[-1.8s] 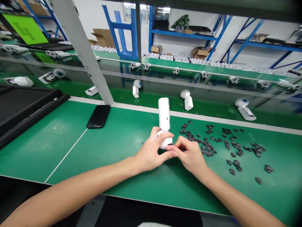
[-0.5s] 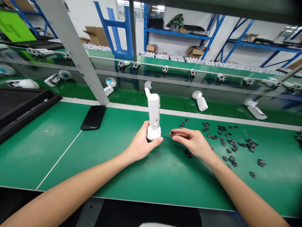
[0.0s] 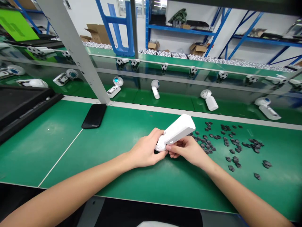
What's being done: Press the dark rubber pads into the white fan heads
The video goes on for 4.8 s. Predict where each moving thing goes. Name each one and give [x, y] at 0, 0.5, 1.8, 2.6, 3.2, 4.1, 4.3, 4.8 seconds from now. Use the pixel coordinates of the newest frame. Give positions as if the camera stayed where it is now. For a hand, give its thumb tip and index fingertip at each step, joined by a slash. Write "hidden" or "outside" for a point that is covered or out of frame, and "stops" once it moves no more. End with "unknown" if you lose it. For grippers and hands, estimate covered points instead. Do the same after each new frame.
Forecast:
white handheld fan: [175, 133] [168, 124] [180, 91] stops
white handheld fan: [115, 88] [115, 88] [148, 87] [162, 138] [157, 142] [164, 154] [167, 154] [163, 148]
dark rubber pad: hidden hidden hidden [179, 129] [180, 136] [173, 141] [174, 140] [168, 133]
left hand: [166, 152]/[167, 138] [170, 145]/[166, 136] [158, 83]/[155, 85] [159, 118]/[170, 133] [162, 120]/[160, 119] [180, 145]/[171, 132] [179, 145]/[171, 131] [173, 132]/[169, 122]
right hand: [167, 149]/[167, 149] [174, 142]/[173, 151] [185, 130]/[184, 133] [184, 134]/[175, 130] [181, 137]/[182, 140] [174, 142]/[177, 146] [175, 141]/[176, 146] [189, 128]/[185, 128]

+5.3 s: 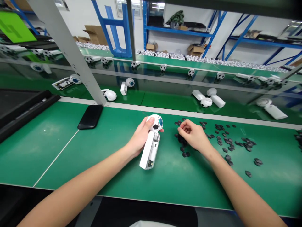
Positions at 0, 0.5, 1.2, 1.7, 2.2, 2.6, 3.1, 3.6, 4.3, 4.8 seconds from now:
white handheld fan: [152, 141] [154, 133] [152, 133] [161, 135] [168, 139] [169, 138] [156, 127] [163, 138] [162, 130] [163, 131]
dark rubber pad: hidden hidden hidden hidden hidden hidden [185, 153] [183, 154] [171, 141] [169, 144]
left hand: [154, 117]/[157, 122] [163, 128]/[158, 114] [161, 128]/[158, 113] [168, 145]/[165, 121] [183, 162]/[177, 129] [182, 156]/[178, 128] [167, 132]/[164, 122] [167, 154]/[174, 133] [167, 146]/[167, 127] [177, 153]/[167, 129]
right hand: [179, 129]/[180, 130] [174, 139]/[170, 143] [174, 148]/[171, 146] [178, 145]/[179, 145] [171, 149]/[179, 153] [172, 144]/[180, 151] [185, 147]/[183, 147] [183, 150]/[186, 151] [173, 142]/[173, 144] [166, 146]/[176, 151]

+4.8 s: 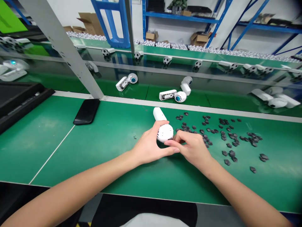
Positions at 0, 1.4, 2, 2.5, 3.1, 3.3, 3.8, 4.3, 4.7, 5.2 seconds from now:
white handheld fan: [163, 126] [157, 120] [157, 119] [156, 116] [166, 119] [166, 120] [164, 115] [155, 109] [163, 115] [174, 121]
dark rubber pad: hidden hidden [188, 126] [170, 137] [170, 140] [169, 142] hidden hidden hidden hidden
dark rubber pad: hidden hidden hidden hidden hidden hidden hidden [177, 129] [173, 132] [173, 142]
left hand: [179, 150]/[168, 124] [165, 130]/[162, 120] [167, 135]/[161, 121] [166, 134]/[161, 120] [175, 153]/[174, 132] [176, 150]/[172, 136] [167, 135]/[168, 129] [166, 133]/[153, 103] [170, 138]/[165, 119] [168, 146]/[172, 123]
right hand: [166, 142]/[178, 147] [190, 125]/[187, 126] [188, 125]/[189, 127] [173, 141]/[167, 137] [168, 143]/[170, 146] [167, 143]/[171, 148] [186, 125]/[181, 126] [178, 129]/[178, 131] [174, 134]/[172, 133] [172, 145]/[175, 149]

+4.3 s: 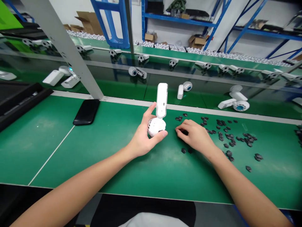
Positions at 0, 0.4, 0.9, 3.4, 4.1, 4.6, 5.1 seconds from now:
white handheld fan: [159, 111] [165, 116] [175, 122] [162, 85] [181, 90] stops
white handheld fan: [71, 79] [71, 79] [71, 79] [71, 79] [145, 72] [147, 129] [142, 142]
dark rubber pad: [176, 129] [173, 132] [173, 142] hidden hidden hidden hidden
dark rubber pad: hidden hidden hidden hidden hidden [179, 130] [169, 137]
left hand: [166, 133]/[154, 104] [170, 138]/[166, 120] [168, 146]/[172, 124] [163, 91]/[156, 88] [144, 82]/[141, 81] [148, 128]/[156, 131] [163, 128]/[161, 127]
right hand: [178, 129]/[177, 131] [174, 134]/[172, 133] [172, 145]/[175, 149] [184, 126]/[182, 127] [187, 125]/[180, 126] [183, 126]/[182, 126] [170, 136]/[172, 138]

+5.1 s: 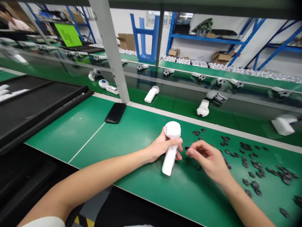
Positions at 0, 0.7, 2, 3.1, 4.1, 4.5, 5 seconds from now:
white handheld fan: [171, 147] [172, 154] [168, 148] [164, 145] [189, 143] [191, 144] [186, 137]
left hand: [183, 138]/[179, 137] [188, 144]/[180, 133] [185, 139]/[177, 130] [180, 137]/[173, 128] [197, 162]/[192, 132] [197, 163]/[194, 133] [195, 148]/[191, 134]
right hand: [189, 148]/[190, 151] [183, 148]/[183, 150] [194, 140]/[187, 136] [190, 138]/[189, 138] [191, 150]/[199, 157] [191, 152]/[200, 153] [205, 164]/[202, 166]

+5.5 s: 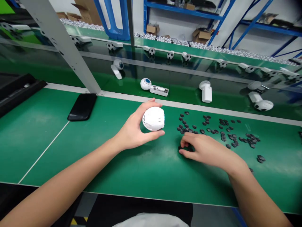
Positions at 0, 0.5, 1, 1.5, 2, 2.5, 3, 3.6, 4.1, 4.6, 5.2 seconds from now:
white handheld fan: [153, 119] [159, 125] [161, 127] [158, 124] [149, 119] [156, 115] [161, 117] [165, 122] [159, 114] [164, 116] [176, 125]
dark rubber pad: [180, 149] [175, 141] [171, 139] hidden hidden hidden hidden hidden hidden hidden hidden
dark rubber pad: hidden hidden hidden hidden hidden [169, 133] [166, 138] hidden hidden hidden hidden
dark rubber pad: hidden hidden hidden hidden hidden hidden hidden hidden hidden [178, 122] [169, 141]
left hand: [164, 134]/[162, 108] [165, 140]/[165, 118] [177, 152]/[167, 120] [168, 137]/[163, 121] [159, 124]/[156, 113] [162, 139]/[163, 119] [173, 148]/[169, 133] [168, 138]/[170, 136] [167, 139]/[155, 107] [167, 139]/[163, 122] [166, 146]/[168, 127]
right hand: [183, 150]/[186, 151] [174, 141]/[177, 144] [169, 141]/[176, 148] [179, 130]/[172, 133] [180, 118]/[179, 119] [170, 133]/[170, 136] [162, 140]/[173, 145] [187, 115]/[184, 112] [183, 118]/[183, 119] [181, 123]/[177, 118] [168, 142]/[168, 138]

